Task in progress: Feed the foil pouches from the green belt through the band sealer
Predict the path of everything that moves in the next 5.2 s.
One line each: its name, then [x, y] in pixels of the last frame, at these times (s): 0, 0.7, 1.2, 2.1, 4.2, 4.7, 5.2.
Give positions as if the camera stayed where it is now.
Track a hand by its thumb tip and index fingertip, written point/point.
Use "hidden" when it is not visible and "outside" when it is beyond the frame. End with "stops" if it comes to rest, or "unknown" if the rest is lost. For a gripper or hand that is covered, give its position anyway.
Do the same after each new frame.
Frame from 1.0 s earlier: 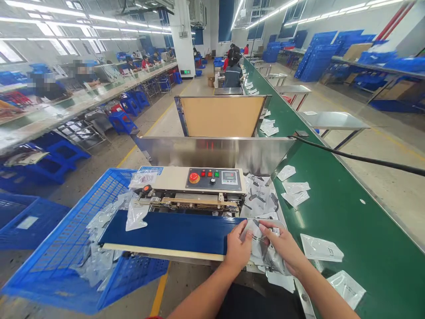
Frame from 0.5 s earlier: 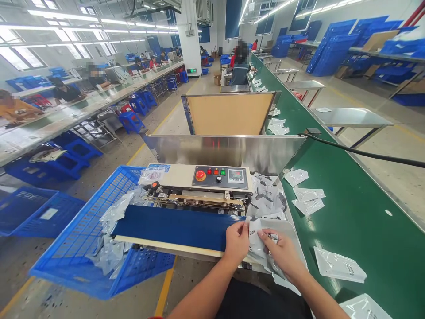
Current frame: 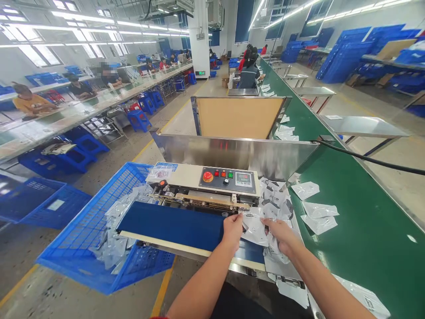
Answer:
silver foil pouch: [254, 226] [205, 219] [205, 219] hidden hidden hidden hidden
silver foil pouch: [277, 248] [265, 232] [257, 228] hidden hidden hidden hidden
bunch of foil pouches: hidden hidden hidden hidden outside [302, 263] [281, 254]
silver foil pouch: hidden hidden hidden hidden [290, 240] [273, 232] [255, 226]
left hand: [246, 209]/[246, 218] [264, 227]/[267, 231] [247, 216]/[242, 231] outside [283, 234]/[282, 239] [265, 227]/[263, 242] [248, 216]/[243, 233]
right hand: [256, 217]/[264, 223] [279, 218]/[269, 216] [262, 219]/[265, 227] unknown

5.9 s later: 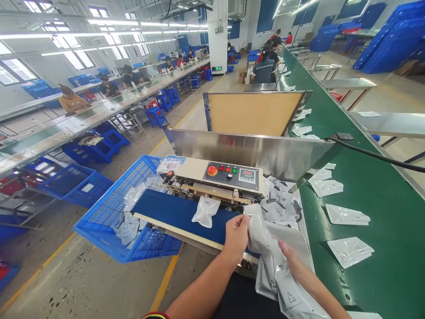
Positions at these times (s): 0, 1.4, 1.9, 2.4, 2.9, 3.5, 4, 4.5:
bunch of foil pouches: [286, 284] [289, 260] [280, 253] [290, 277] [285, 256] hidden hidden hidden
silver foil pouch: [258, 229] [145, 189] hidden hidden hidden hidden hidden hidden
silver foil pouch: hidden [263, 226] [227, 215] [227, 215] [227, 215] [227, 215] hidden hidden
silver foil pouch: hidden hidden hidden [254, 231] [256, 222] [187, 191] stops
silver foil pouch: hidden hidden hidden hidden hidden [259, 233] [270, 236] [237, 214]
left hand: [250, 213]/[256, 224] [252, 218]/[248, 232] [244, 224]/[238, 215] [252, 231]/[259, 234] [255, 210]/[247, 225] [262, 236]/[263, 224] [261, 222]/[256, 238] [229, 205]/[228, 208]
right hand: [276, 241]/[265, 242] [268, 224]/[273, 230] [266, 213]/[266, 221] [281, 233]/[278, 232] [267, 220]/[273, 225] [273, 216]/[269, 212] [277, 231]/[277, 237] unknown

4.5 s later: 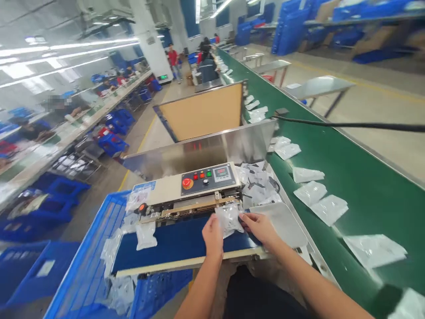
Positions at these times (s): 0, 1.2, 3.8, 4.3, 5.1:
left hand: [218, 215]/[219, 217] outside unknown

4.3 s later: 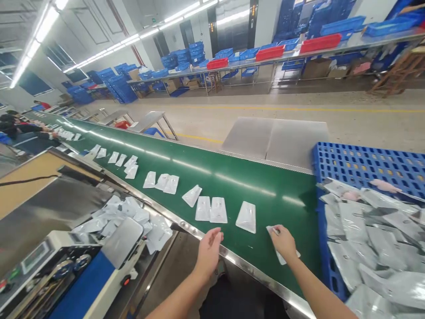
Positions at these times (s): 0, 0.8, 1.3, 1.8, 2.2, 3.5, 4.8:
bunch of foil pouches: [281, 245] [182, 268] [97, 288] [107, 276] [93, 279] [88, 273] hidden
silver foil pouch: hidden hidden hidden [88, 279] [80, 286] outside hidden
silver foil pouch: hidden hidden hidden hidden hidden [72, 287] outside
left hand: [222, 232]/[220, 231] outside/[137, 309] [90, 298]/[111, 278] [79, 278]/[83, 298] [64, 288]/[74, 301] [72, 284]/[83, 293] [49, 308]/[68, 303]

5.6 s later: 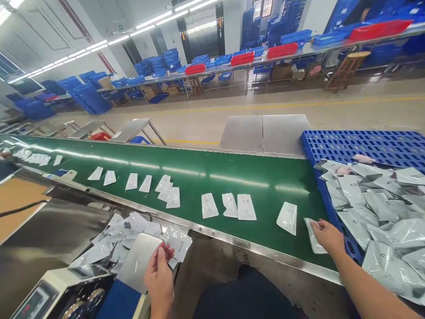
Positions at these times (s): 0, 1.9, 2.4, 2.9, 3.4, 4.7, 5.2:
silver foil pouch: hidden hidden outside [121, 302] outside hidden hidden
silver foil pouch: [315, 236] hidden [125, 309] [138, 287] outside outside hidden
left hand: [162, 246]/[163, 244] outside outside/[112, 318] [108, 304]/[121, 301] outside/[123, 318] outside [150, 250]/[150, 252]

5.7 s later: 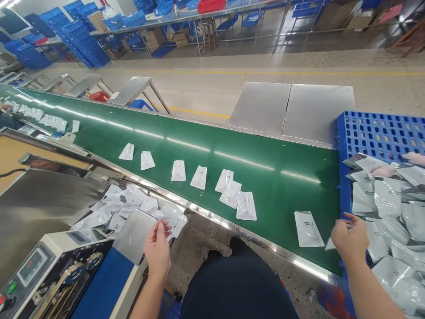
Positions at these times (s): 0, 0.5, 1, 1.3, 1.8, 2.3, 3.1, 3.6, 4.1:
bunch of foil pouches: [337, 235] [267, 218] [249, 211] [238, 207] [135, 281] [129, 268] [120, 288] [151, 257] [138, 259]
silver foil pouch: hidden hidden hidden hidden [89, 302] [88, 299] outside stops
silver foil pouch: hidden hidden hidden hidden hidden hidden [95, 287] [120, 262] [116, 277]
left hand: [163, 221]/[163, 220] [159, 231]/[163, 227] [138, 271]/[146, 264] [144, 273]/[154, 260] [101, 290]/[123, 293] [97, 282]/[104, 300] [73, 304]/[104, 277] [98, 277]/[117, 279] unknown
right hand: [332, 217]/[337, 214] [260, 202]/[263, 201] unknown

